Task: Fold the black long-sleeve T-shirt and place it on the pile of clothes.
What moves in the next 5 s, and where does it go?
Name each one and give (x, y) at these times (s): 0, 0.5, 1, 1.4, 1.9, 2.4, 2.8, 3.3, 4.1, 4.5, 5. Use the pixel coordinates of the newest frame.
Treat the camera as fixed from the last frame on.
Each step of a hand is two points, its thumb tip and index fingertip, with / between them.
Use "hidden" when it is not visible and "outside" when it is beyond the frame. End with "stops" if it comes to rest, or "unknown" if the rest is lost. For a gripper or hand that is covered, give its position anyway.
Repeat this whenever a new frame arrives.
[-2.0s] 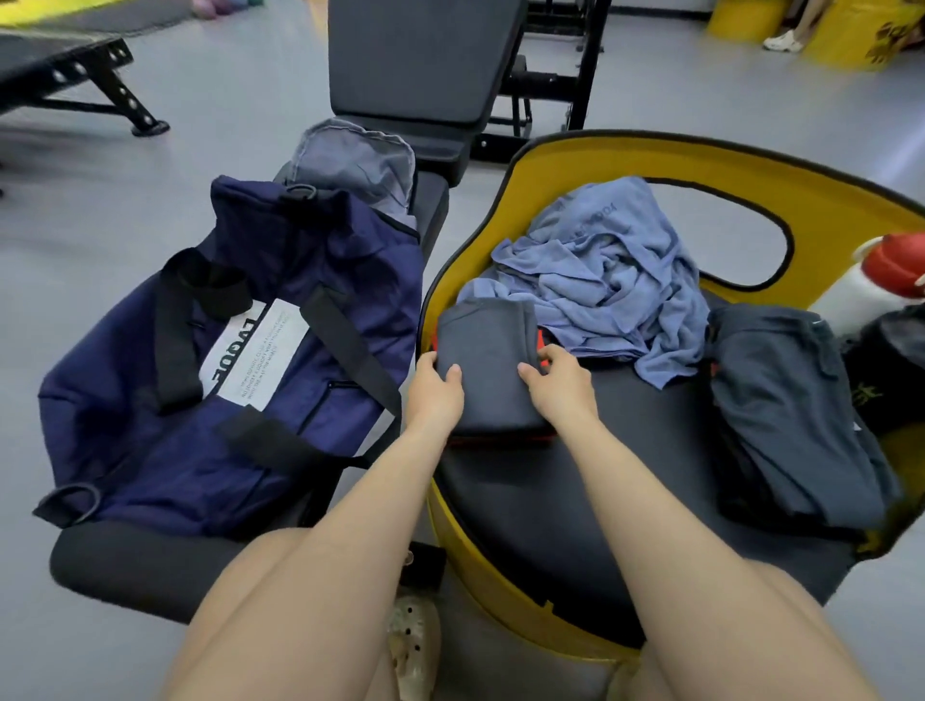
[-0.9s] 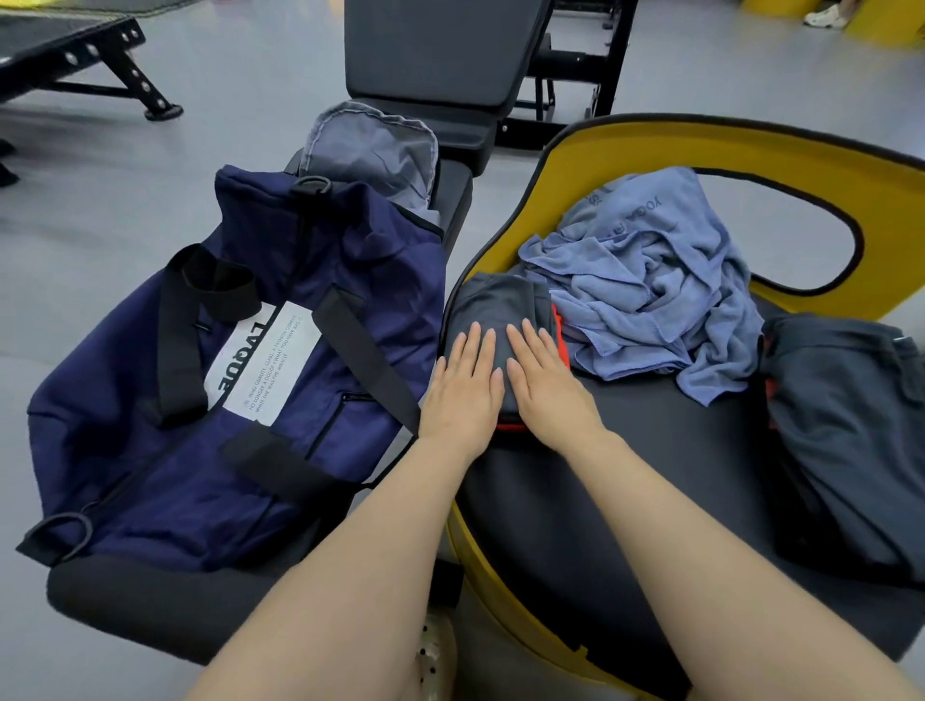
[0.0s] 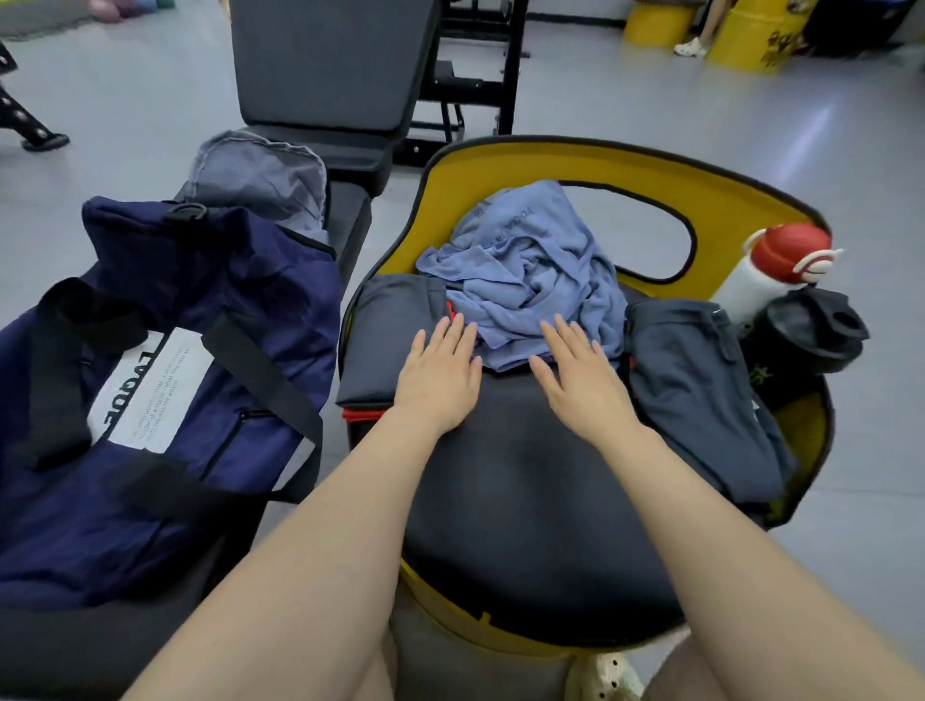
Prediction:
dark gray garment with white marks: (704, 393) (688, 389) (680, 397) (668, 431) (580, 429) (507, 400) (495, 409) (496, 403) (500, 403) (501, 410) (508, 413)
black garment with red stripe: (670, 485) (670, 485) (687, 506) (673, 549) (593, 560) (509, 511) (489, 531) stops
left hand: (475, 350)/(468, 312) (693, 426)/(660, 379) (679, 445)/(650, 387) (662, 487)/(634, 409) (575, 427)/(556, 378) (497, 381)/(484, 337) (492, 404)/(475, 358) (488, 395)/(482, 343) (497, 512)/(505, 449) (486, 469)/(496, 447) (494, 448)/(490, 398)
right hand: (534, 358)/(546, 318) (703, 403)/(714, 366) (699, 417)/(706, 383) (667, 409)/(697, 372) (592, 409)/(600, 370) (511, 379)/(528, 341) (499, 402)/(503, 357) (502, 394)/(524, 357) (507, 464)/(501, 423) (512, 520)/(500, 445) (521, 445)/(520, 397)

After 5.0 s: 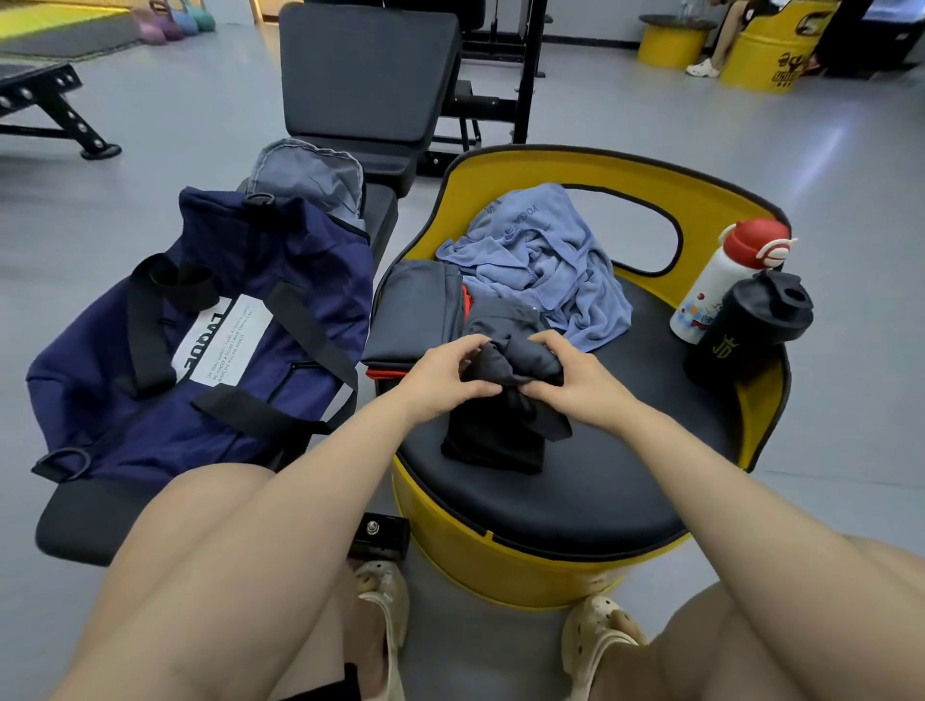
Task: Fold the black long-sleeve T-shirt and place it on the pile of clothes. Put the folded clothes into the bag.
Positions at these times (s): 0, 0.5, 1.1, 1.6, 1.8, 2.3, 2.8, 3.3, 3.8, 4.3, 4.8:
dark gray garment with white marks: (510, 361) (497, 360) (497, 363) (494, 368) (493, 370) (494, 351) stops
navy duffel bag: (220, 340) (220, 340) (220, 340) (220, 340) (220, 340) (220, 340) (220, 340) (220, 340) (233, 340) (228, 343) (192, 313)
left hand: (498, 390)/(497, 352) (478, 359)/(463, 362) (479, 350)/(455, 370) (473, 364)/(444, 377) (478, 366)/(437, 368) (426, 381)/(390, 360) (278, 346)/(245, 306) (141, 358)/(111, 313) (180, 367)/(171, 327) (199, 373)/(172, 349) (79, 307)/(145, 236)
right hand: (520, 383)/(520, 347) (503, 355)/(502, 321) (504, 347)/(505, 330) (501, 356)/(507, 332) (501, 358)/(515, 318) (465, 370)/(480, 306) (315, 359)/(324, 288) (214, 351)/(213, 296) (239, 345)/(195, 323) (277, 356)/(261, 352) (232, 290)/(270, 305)

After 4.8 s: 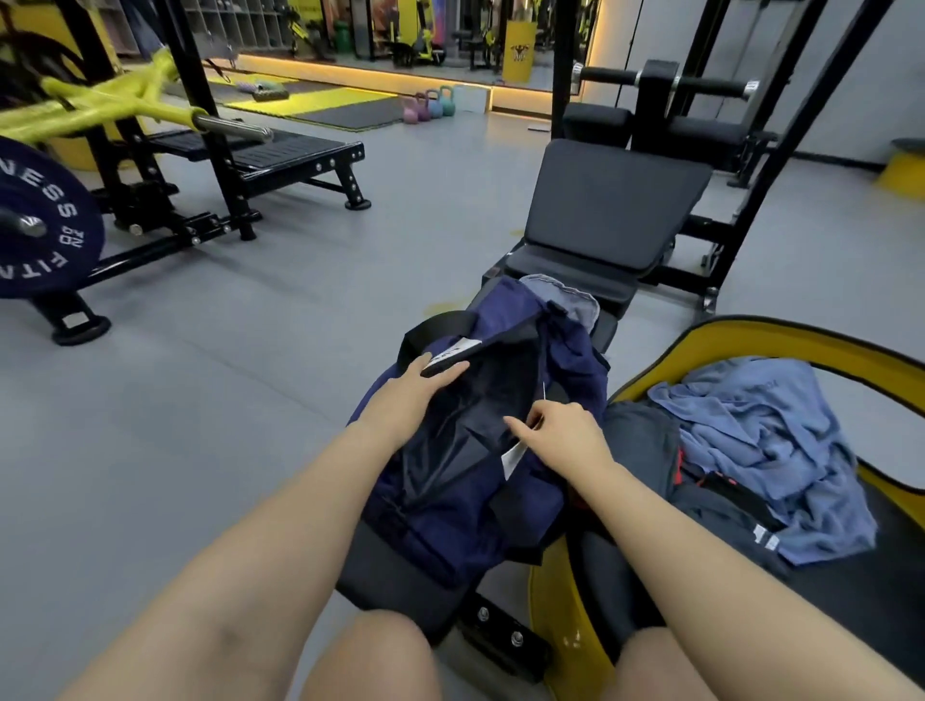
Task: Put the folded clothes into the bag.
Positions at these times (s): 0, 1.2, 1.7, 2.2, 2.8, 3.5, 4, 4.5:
dark gray garment with white marks: (727, 523) (727, 523) (727, 523) (727, 523) (712, 559) (707, 555) (715, 566) (709, 566)
navy duffel bag: (477, 426) (505, 452) (504, 453) (502, 455) (509, 454) (512, 453) (507, 455) (505, 458)
left hand: (406, 399)/(460, 356) (409, 487)/(432, 405) (420, 497)/(450, 414) (423, 504)/(455, 421) (431, 500)/(465, 420) (433, 498)/(465, 418) (432, 519)/(454, 438) (432, 519)/(455, 438)
right hand: (510, 417)/(531, 433) (611, 477)/(611, 414) (590, 437)/(609, 406) (672, 579)/(693, 487) (707, 563)/(707, 519) (684, 546)/(719, 499) (692, 565)/(718, 514) (695, 559)/(720, 523)

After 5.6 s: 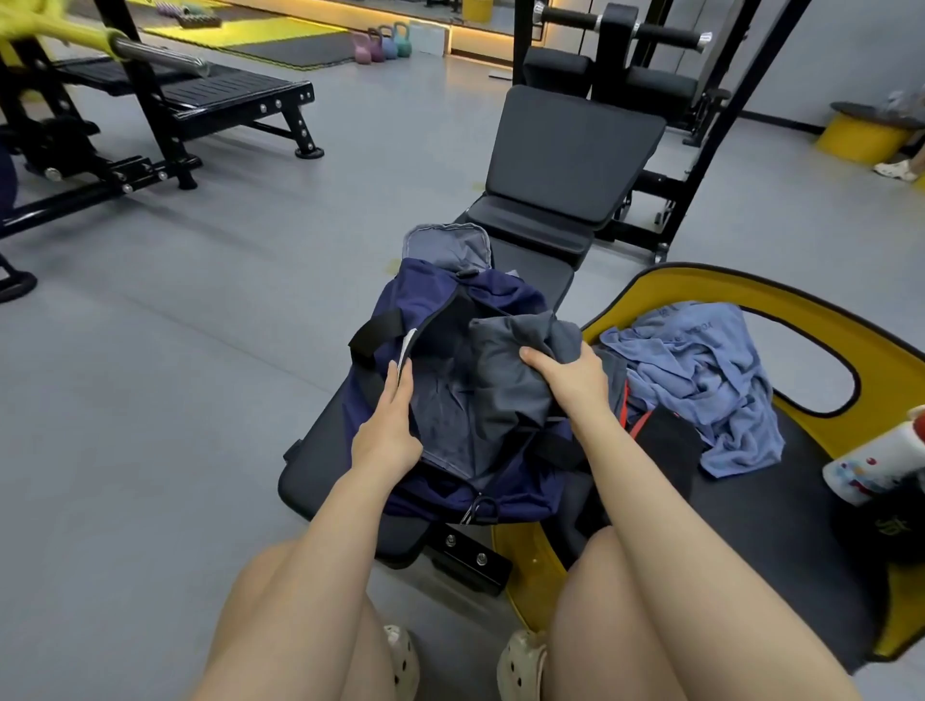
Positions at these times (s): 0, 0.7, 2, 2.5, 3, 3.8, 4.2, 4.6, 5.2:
dark gray garment with white marks: (516, 371) (461, 415) (429, 378) (429, 378) (435, 406) (427, 427) (428, 410) (450, 417) (440, 427)
navy duffel bag: (451, 390) (450, 390) (446, 372) (431, 366) (436, 385) (433, 398) stops
left hand: (396, 445)/(408, 358) (395, 441)/(399, 353) (366, 387)/(365, 303) (354, 374)/(355, 290) (356, 430)/(369, 346) (378, 462)/(387, 391) (461, 442)/(467, 395) (447, 463)/(477, 406) (461, 466)/(483, 445)
right hand: (517, 342)/(551, 333) (469, 445)/(486, 393) (524, 317)/(519, 334) (516, 299)/(501, 300) (490, 433)/(470, 388) (460, 446)/(460, 427) (530, 365)/(536, 351) (534, 418)/(524, 374) (538, 405)/(525, 373)

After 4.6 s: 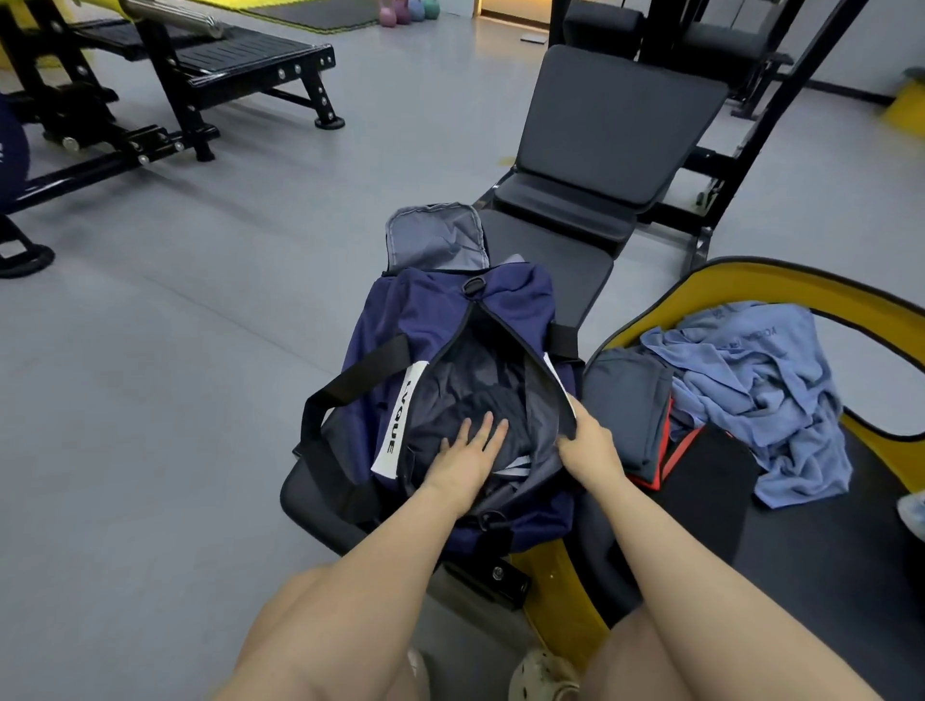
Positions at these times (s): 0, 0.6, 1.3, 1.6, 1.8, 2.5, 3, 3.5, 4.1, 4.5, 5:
dark gray garment with white marks: (470, 434) (458, 446) (465, 451) stops
black garment with red stripe: (702, 494) (702, 494) (702, 494) (702, 494) (702, 494) (702, 494) (702, 494) (713, 524) (700, 540) stops
left hand: (465, 479)/(500, 416) (481, 488)/(506, 463) (504, 473)/(517, 435) (510, 490)/(517, 432) (508, 454)/(509, 405) (489, 466)/(487, 415) (548, 517)/(569, 463) (547, 524)/(570, 472) (544, 521)/(564, 470) (636, 532)/(658, 483) (631, 528)/(652, 514)
right hand: (566, 436)/(556, 384) (572, 422)/(557, 384) (566, 422)/(553, 382) (561, 423)/(548, 385) (559, 415)/(551, 381) (578, 421)/(586, 399) (642, 589)/(662, 518) (659, 571)/(660, 535) (639, 614)/(628, 525) (646, 572)/(636, 535) (659, 577)/(676, 529)

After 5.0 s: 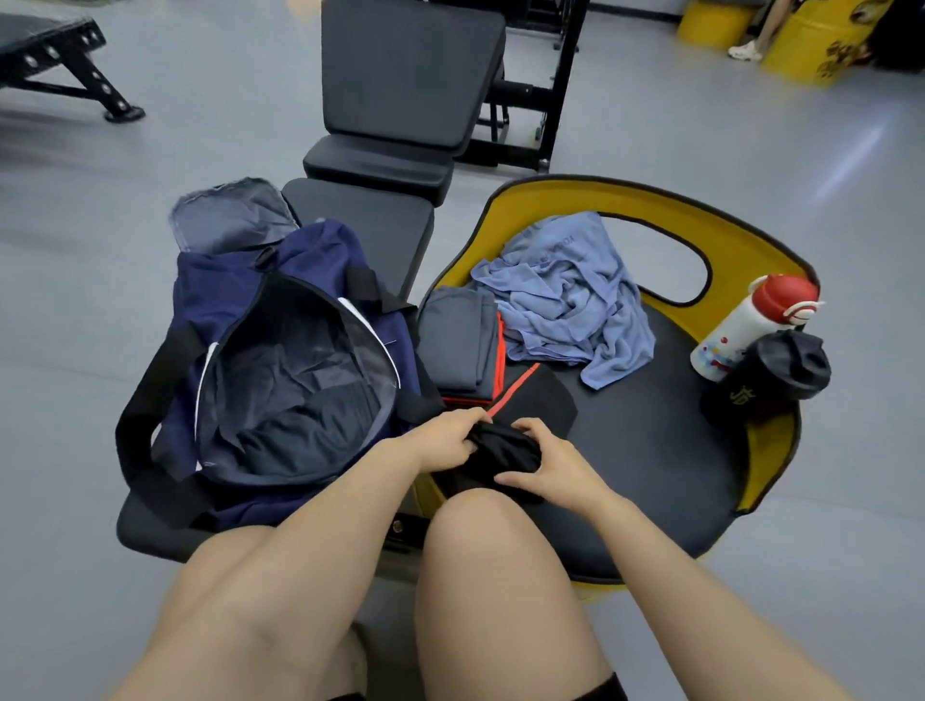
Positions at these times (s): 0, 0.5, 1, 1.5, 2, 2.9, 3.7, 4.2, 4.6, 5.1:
black garment with red stripe: (513, 437) (516, 442) (520, 445) (513, 443) (476, 394) (338, 379) (338, 373) (318, 394) (319, 416) (313, 408)
left hand: (471, 443)/(490, 425) (509, 431)/(500, 414) (514, 402)/(485, 404) (524, 419)/(498, 424) (457, 384)/(455, 367) (204, 455)/(221, 384) (222, 471)/(214, 371) (217, 456)/(200, 361) (228, 415)/(225, 357) (364, 401)/(378, 354)
right hand: (495, 476)/(508, 431) (524, 428)/(529, 432) (518, 436)/(538, 436) (525, 432)/(541, 430) (459, 381)/(463, 363) (330, 379)/(361, 337) (295, 420)/(312, 405) (215, 433)/(254, 440) (329, 360)/(338, 350) (404, 368)/(392, 384)

